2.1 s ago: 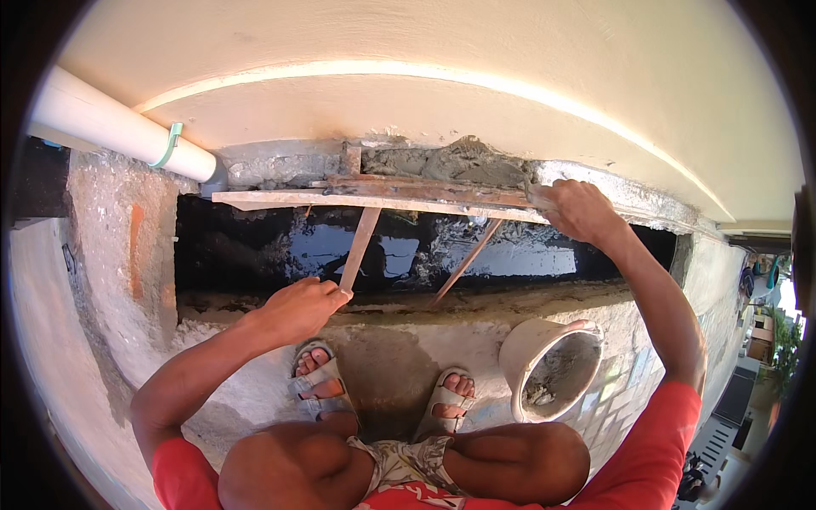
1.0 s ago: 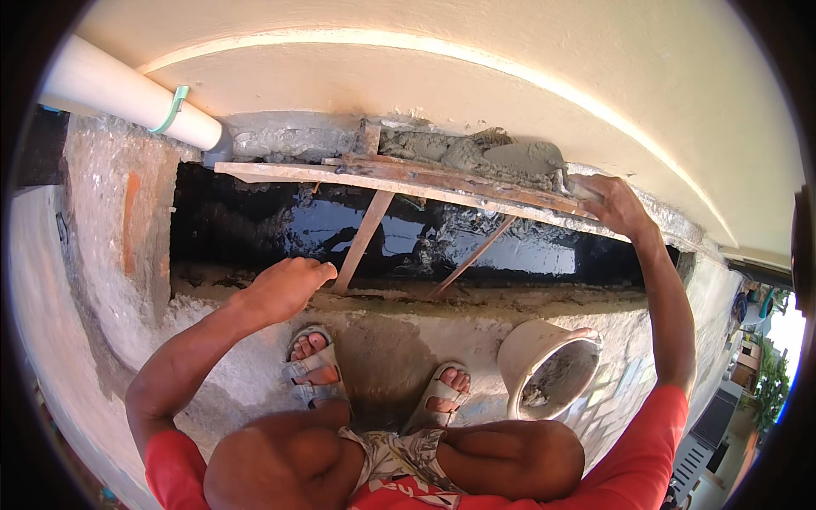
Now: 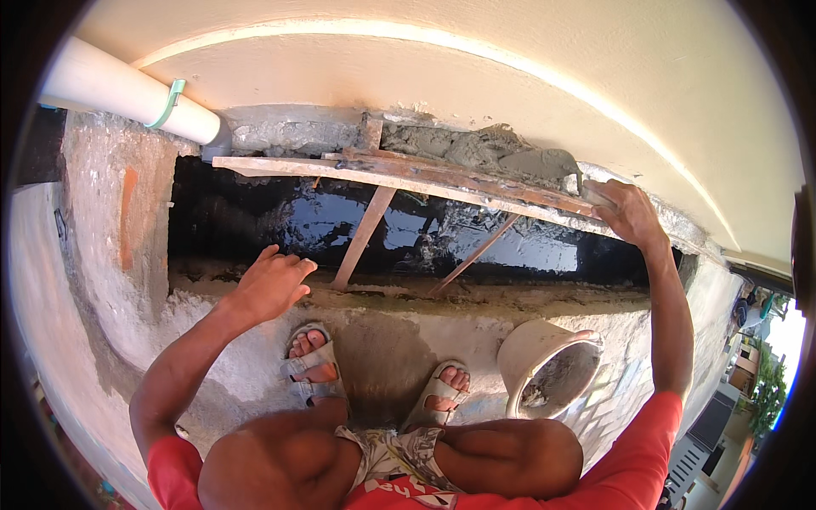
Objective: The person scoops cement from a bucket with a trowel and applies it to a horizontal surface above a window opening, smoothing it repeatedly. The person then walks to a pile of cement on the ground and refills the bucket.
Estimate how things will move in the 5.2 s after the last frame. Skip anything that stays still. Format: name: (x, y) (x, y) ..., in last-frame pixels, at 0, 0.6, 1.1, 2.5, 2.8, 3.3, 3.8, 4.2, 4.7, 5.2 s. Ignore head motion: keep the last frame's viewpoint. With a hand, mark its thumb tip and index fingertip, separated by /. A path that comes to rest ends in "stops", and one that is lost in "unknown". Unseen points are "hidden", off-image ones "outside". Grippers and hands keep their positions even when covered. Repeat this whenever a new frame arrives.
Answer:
steel trowel with wooden handle: (561, 173) (513, 147) (510, 135) (465, 160) (465, 150) (497, 137) (606, 385) (547, 364) (540, 419) (525, 409)
white plastic cement bucket: (549, 368) (549, 368) (549, 368) (549, 368) (549, 368) (549, 368) (549, 368) (540, 371) (539, 402) (544, 385)
left hand: (305, 293)/(310, 270) (310, 297)/(313, 273) (306, 298)/(307, 274) (310, 298)/(310, 276) (312, 299)/(312, 276) (319, 300)/(321, 275) (474, 351)/(486, 316) (546, 351)/(556, 330) (543, 407)/(568, 385) (549, 386)/(565, 358)
right hand: (598, 213)/(589, 183) (553, 199)/(542, 172) (551, 191)/(541, 157) (513, 196)/(499, 166) (513, 190)/(497, 159) (540, 203)/(532, 165) (607, 433)/(613, 412) (558, 393)/(558, 372) (531, 449)/(537, 434) (520, 423)/(513, 410)

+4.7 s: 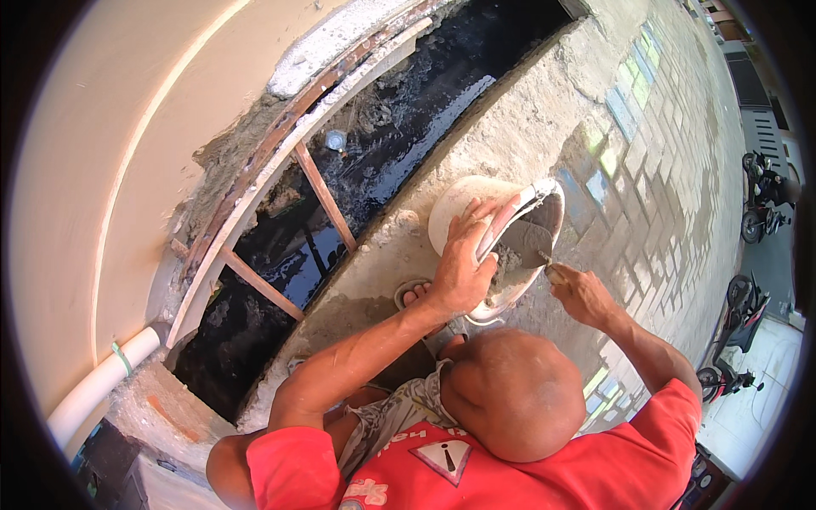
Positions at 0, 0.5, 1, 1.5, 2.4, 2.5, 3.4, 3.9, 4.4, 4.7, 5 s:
steel trowel with wooden handle: (538, 251) (500, 263) (482, 254) (428, 187) (204, 183) (210, 175) (188, 188) (186, 189) (206, 193) (200, 164) (191, 198)
white plastic cement bucket: (500, 246) (483, 229) (468, 221) (480, 221) (477, 210) (479, 210) (477, 210) (475, 208) (483, 207) (474, 211) (474, 209)
left hand: (490, 255)/(494, 209) (465, 235)/(455, 192) (388, 192)/(428, 179) (423, 200)/(435, 188) (447, 196)/(443, 158) (448, 199)/(445, 160) (439, 194)/(445, 170) (445, 193)/(441, 154) (448, 189)/(452, 168) (445, 192)/(442, 153) (443, 193)/(444, 165)
right hand: (557, 288)/(553, 267) (506, 282)/(493, 274) (530, 283)/(515, 269) (511, 207)/(477, 174) (201, 159)/(227, 152) (214, 146)/(233, 143) (229, 180)/(212, 171) (224, 178)/(206, 164) (241, 178)/(223, 171) (238, 158)/(218, 150) (225, 175)/(206, 171)

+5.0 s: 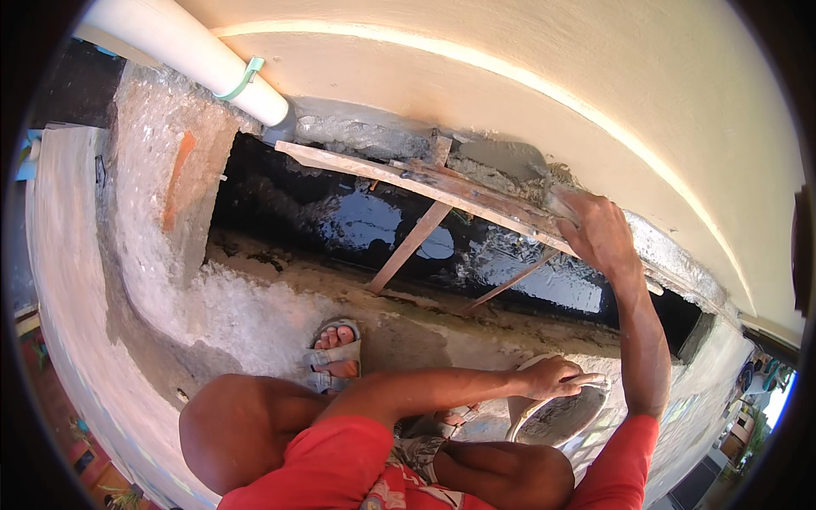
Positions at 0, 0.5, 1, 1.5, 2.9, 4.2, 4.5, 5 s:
steel trowel with wooden handle: (525, 170) (542, 179) (554, 189) (546, 194) (558, 187) (541, 182) (555, 186) (594, 246)
right hand: (569, 222)/(564, 192) (571, 233)/(572, 208) (586, 230)/(582, 200) (581, 240)/(574, 209) (581, 230)/(580, 203) (565, 230)/(565, 201) (580, 245)/(579, 213) (608, 312)/(616, 278)

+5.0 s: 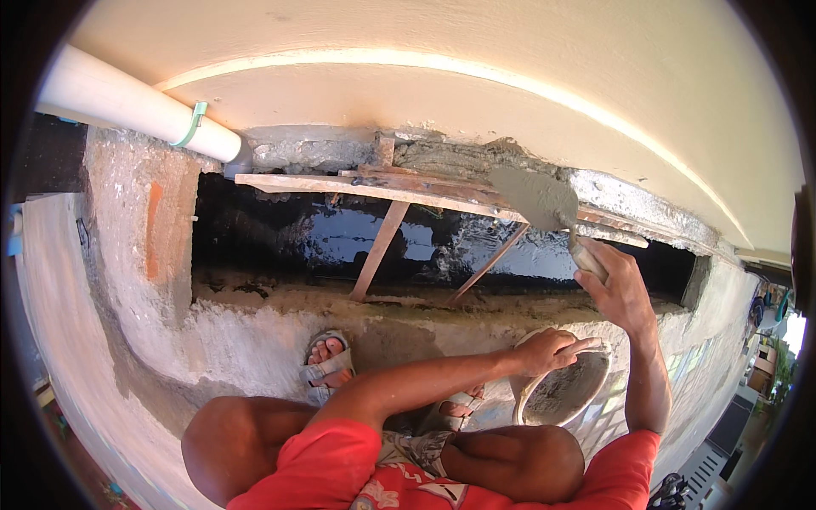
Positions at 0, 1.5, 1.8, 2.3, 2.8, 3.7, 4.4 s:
steel trowel with wooden handle: (552, 210) (586, 187) (577, 175) (586, 192) (577, 190) (577, 170) (576, 191)
right hand: (583, 272)/(583, 237) (605, 250)/(607, 219) (606, 217)/(597, 194) (613, 217)/(609, 212) (602, 210)/(602, 211) (599, 197)/(598, 199) (596, 204)/(596, 208)

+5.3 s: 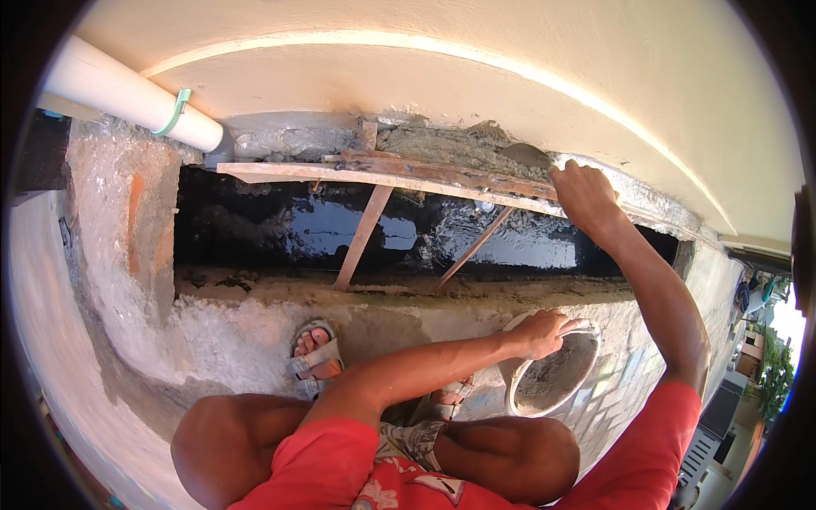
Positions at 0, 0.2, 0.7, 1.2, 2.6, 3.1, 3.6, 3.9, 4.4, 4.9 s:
steel trowel with wooden handle: (541, 161) (524, 132) (491, 153) (439, 146) (544, 387) (536, 401) (511, 383) (521, 385) (557, 392) (547, 294)
white plastic cement bucket: (551, 365) (546, 360) (549, 361) (547, 360) (552, 386) (548, 393) (552, 379) (552, 371) (540, 356) (546, 357)
left hand: (555, 341)/(558, 329) (555, 340)/(557, 327) (558, 339)/(559, 328) (555, 339)/(565, 322) (567, 363)/(580, 359) (558, 396)/(576, 388) (553, 356)/(570, 333) (571, 327)/(561, 320) (561, 300)/(560, 305) (573, 306)/(575, 314)
right hand: (571, 178)/(564, 174) (570, 171)/(559, 160) (534, 171)/(519, 160) (485, 167)/(466, 149) (548, 414)/(552, 396) (533, 418)/(534, 410) (514, 406)/(511, 397) (523, 414)/(516, 410) (563, 434)/(559, 421) (591, 350)/(596, 325)

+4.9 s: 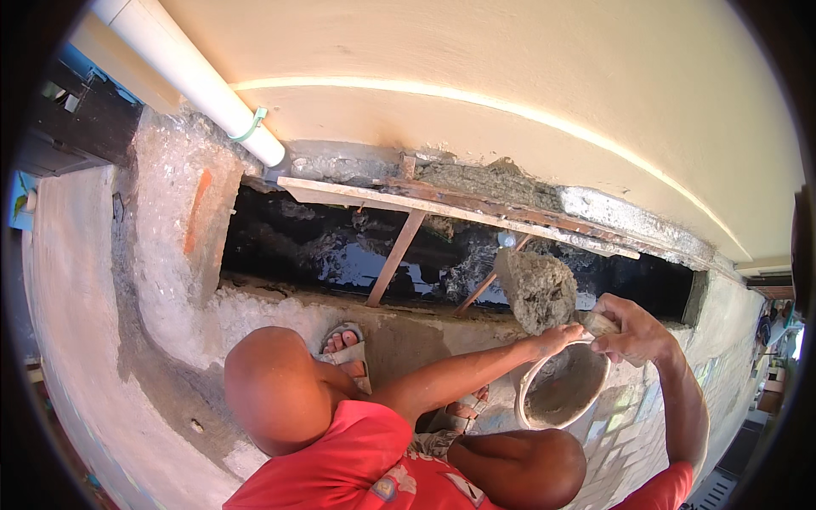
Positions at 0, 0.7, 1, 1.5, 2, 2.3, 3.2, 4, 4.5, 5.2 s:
steel trowel with wooden handle: (558, 301) (491, 175) (493, 177) (488, 181) (472, 178) (484, 182) (496, 189) (503, 182) (503, 178) (477, 181)
left hand: (588, 329)/(591, 338) (591, 342)/(592, 346) (593, 341)/(592, 347) (595, 342)/(591, 350) (599, 341)/(595, 349) (597, 339)/(593, 348) (599, 340)/(594, 349) (597, 343)/(604, 340) stops
right hand: (598, 351)/(604, 330) (517, 169)/(528, 184) (520, 171)/(534, 190) (539, 216)/(524, 185) (517, 211)/(505, 187) (523, 214)/(506, 190) (534, 217)/(521, 195) (540, 217)/(527, 191) (543, 207)/(529, 180) (512, 208)/(496, 185)

